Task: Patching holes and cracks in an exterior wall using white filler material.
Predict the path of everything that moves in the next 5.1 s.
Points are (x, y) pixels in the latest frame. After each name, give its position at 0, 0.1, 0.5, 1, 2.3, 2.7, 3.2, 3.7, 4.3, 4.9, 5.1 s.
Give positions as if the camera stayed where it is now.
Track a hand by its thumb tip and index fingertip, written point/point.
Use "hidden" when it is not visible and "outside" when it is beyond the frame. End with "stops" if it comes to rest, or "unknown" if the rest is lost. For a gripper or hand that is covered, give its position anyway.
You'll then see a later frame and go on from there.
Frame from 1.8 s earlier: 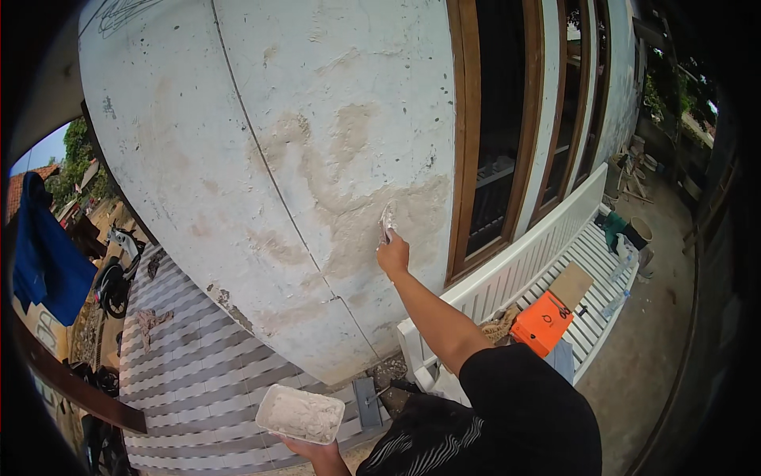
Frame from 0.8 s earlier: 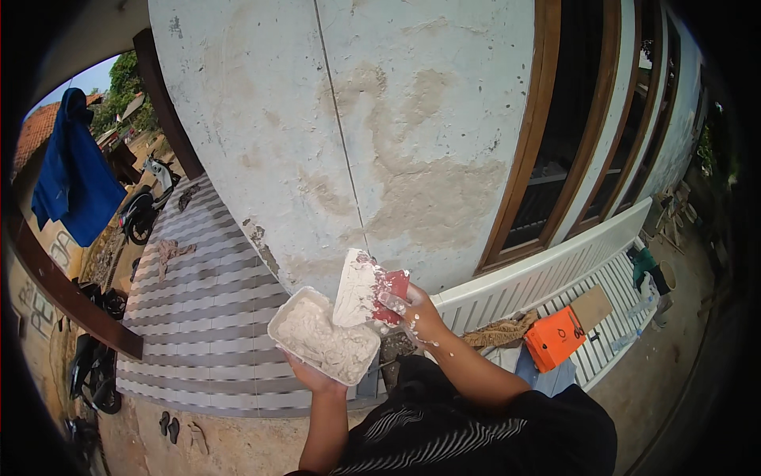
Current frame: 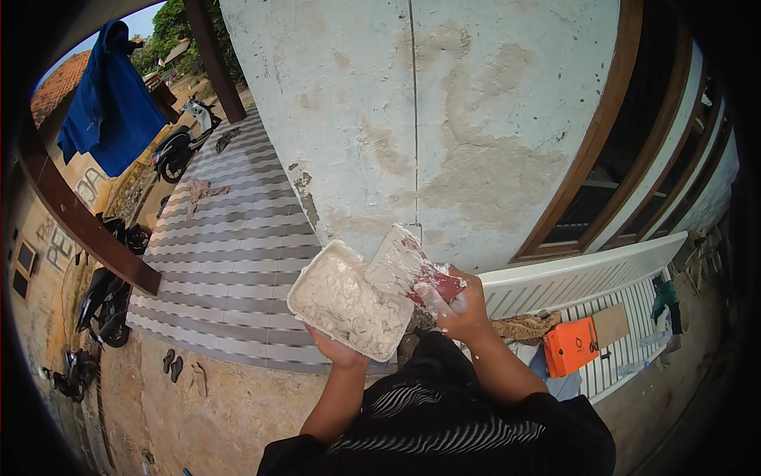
plastic tub of white filler: (350, 302) (346, 304) hidden hidden (363, 321) (345, 299) (348, 293) (366, 301) (377, 289) (364, 287) (365, 287)
red putty scraper: (413, 271) (406, 273) (417, 270) (390, 304) (384, 283) (378, 301) (370, 292) (384, 284) (457, 262) (527, 221) (529, 207)
right hand: (420, 290)/(420, 279) (419, 293)/(419, 280) (421, 289)/(418, 284) (399, 317)/(399, 308) (395, 291)/(401, 276) (389, 306)/(389, 291) (382, 290)/(377, 282) (406, 285)/(396, 279) (468, 273)/(461, 260) (530, 224)/(529, 218) (529, 205)/(529, 200)

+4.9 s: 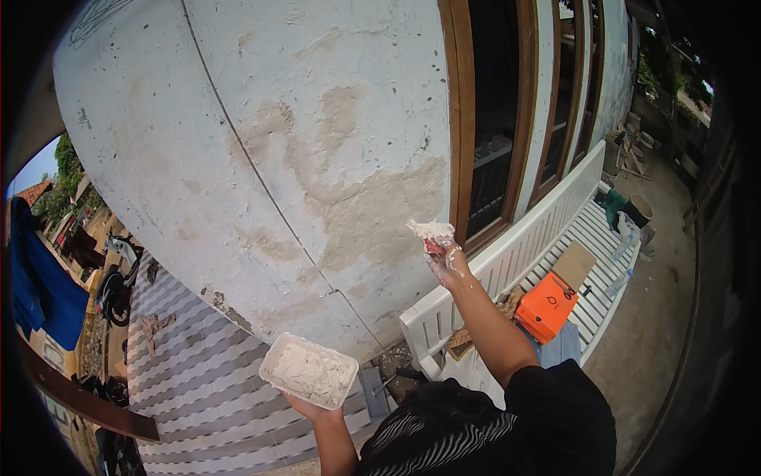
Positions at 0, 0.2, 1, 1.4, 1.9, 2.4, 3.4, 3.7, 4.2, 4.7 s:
plastic tub of white filler: (309, 371) (310, 371) (316, 358) (320, 359) (324, 357) (324, 360) (323, 360) (327, 359) (325, 361) (317, 365)
red putty scraper: (433, 236) (431, 221) (430, 214) (428, 195) (421, 182) (421, 215) (434, 210) (405, 197) (403, 211) (393, 224)
left hand: (275, 379)/(286, 351) (277, 381)/(288, 352) (284, 367)/(294, 341) (288, 369)/(298, 342) (292, 367)/(303, 340) (291, 372)/(301, 344) (293, 373)/(302, 346) (294, 371)/(305, 344) (294, 373)/(303, 347) (287, 374)/(297, 348)
right hand: (437, 237)/(435, 232) (429, 220)/(428, 214) (430, 215)/(424, 208) (433, 196)/(428, 191) (423, 179)/(419, 177) (422, 227)/(425, 218) (429, 216)/(425, 209) (396, 220)/(405, 209) (402, 230)/(409, 221) (396, 242)/(399, 232)

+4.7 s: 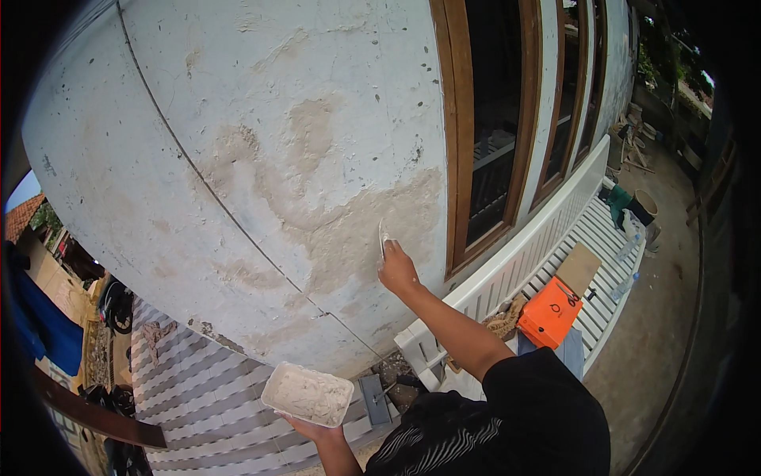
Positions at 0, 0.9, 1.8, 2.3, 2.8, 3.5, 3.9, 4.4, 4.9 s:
plastic tub of white filler: (307, 395) hidden (304, 394) (302, 398) (310, 403) (300, 417) (297, 415) (297, 421) (307, 414)
red putty scraper: (383, 240) (428, 204) (370, 246) (358, 280) (363, 290) (422, 263) (331, 313) (354, 347) (333, 368)
right hand: (386, 260)/(389, 249) (414, 231)/(417, 221) (377, 265)/(378, 255) (368, 293)/(369, 283) (373, 299)/(373, 291) (405, 276)/(410, 270) (343, 324)/(342, 318) (366, 342)/(357, 336) (343, 384)/(337, 374)

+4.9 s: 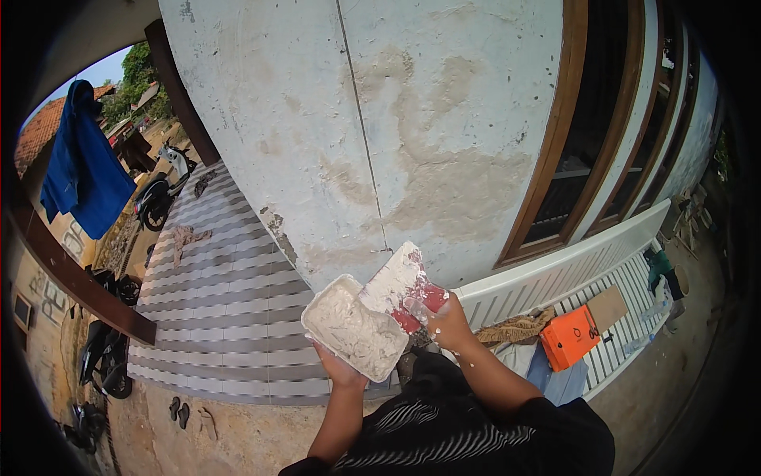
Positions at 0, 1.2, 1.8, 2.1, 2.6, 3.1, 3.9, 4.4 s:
plastic tub of white filler: (354, 328) (365, 340) (356, 325) (361, 323) (357, 321) (354, 320) (359, 312) (363, 309)
red putty scraper: (403, 287) (383, 297) (400, 303) (402, 308) (393, 293) (406, 295) (399, 306) (410, 290)
left hand: (307, 335)/(329, 302) (321, 350)/(339, 319) (314, 338)/(333, 307) (320, 337)/(337, 307) unknown
right hand: (407, 304)/(403, 295) (392, 313)/(392, 304) (407, 323)/(405, 308) (410, 325)/(410, 310) (398, 309)/(395, 302) (412, 312)/(406, 303) (402, 317)/(395, 314) (425, 290)/(415, 282)

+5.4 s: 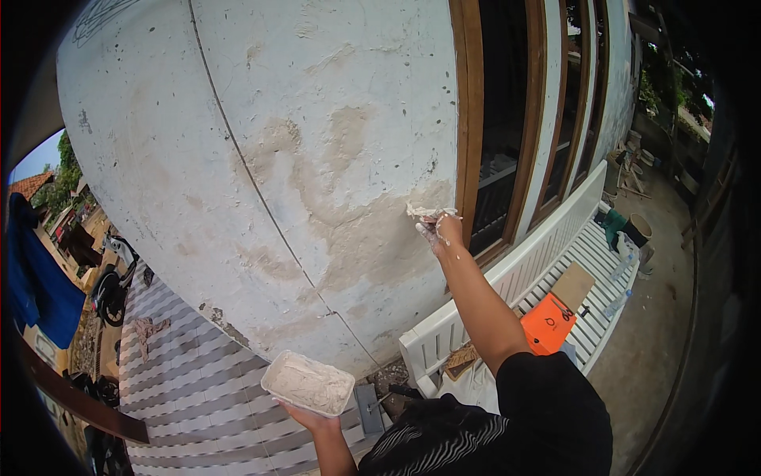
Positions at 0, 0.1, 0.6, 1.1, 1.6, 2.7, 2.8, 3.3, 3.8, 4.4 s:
red putty scraper: (429, 217) (432, 215) (446, 201) (439, 200) (400, 207) (440, 212) (443, 212) (435, 201) (428, 204) (391, 205)
right hand: (435, 211)/(428, 209) (435, 212)/(428, 210) (449, 197)/(443, 194) (441, 204)/(437, 197) (393, 221)/(403, 211) (435, 224)/(442, 211) (436, 221)/(438, 214) (440, 191)/(434, 191) (431, 199)/(426, 200) (388, 222)/(399, 211)

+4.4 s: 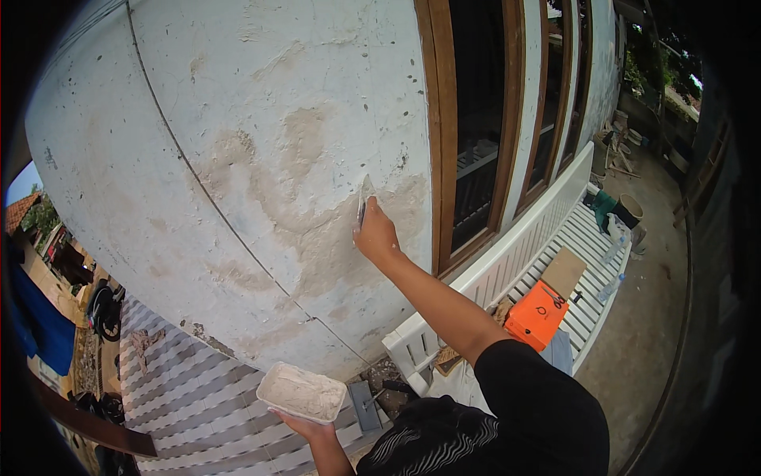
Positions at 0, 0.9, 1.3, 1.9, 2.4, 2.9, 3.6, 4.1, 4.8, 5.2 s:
red putty scraper: (361, 205) (363, 241) (344, 249) (340, 273) (393, 222) (362, 250) (364, 234) (447, 199) (351, 321) (352, 343)
right hand: (360, 223)/(370, 211) (369, 263)/(375, 249) (351, 270)/(358, 250) (350, 289)/(348, 272) (410, 230)/(407, 221) (382, 252)/(375, 241) (385, 238)/(378, 228) (447, 213)/(448, 204) (357, 330)/(353, 320) (364, 356)/(357, 348)

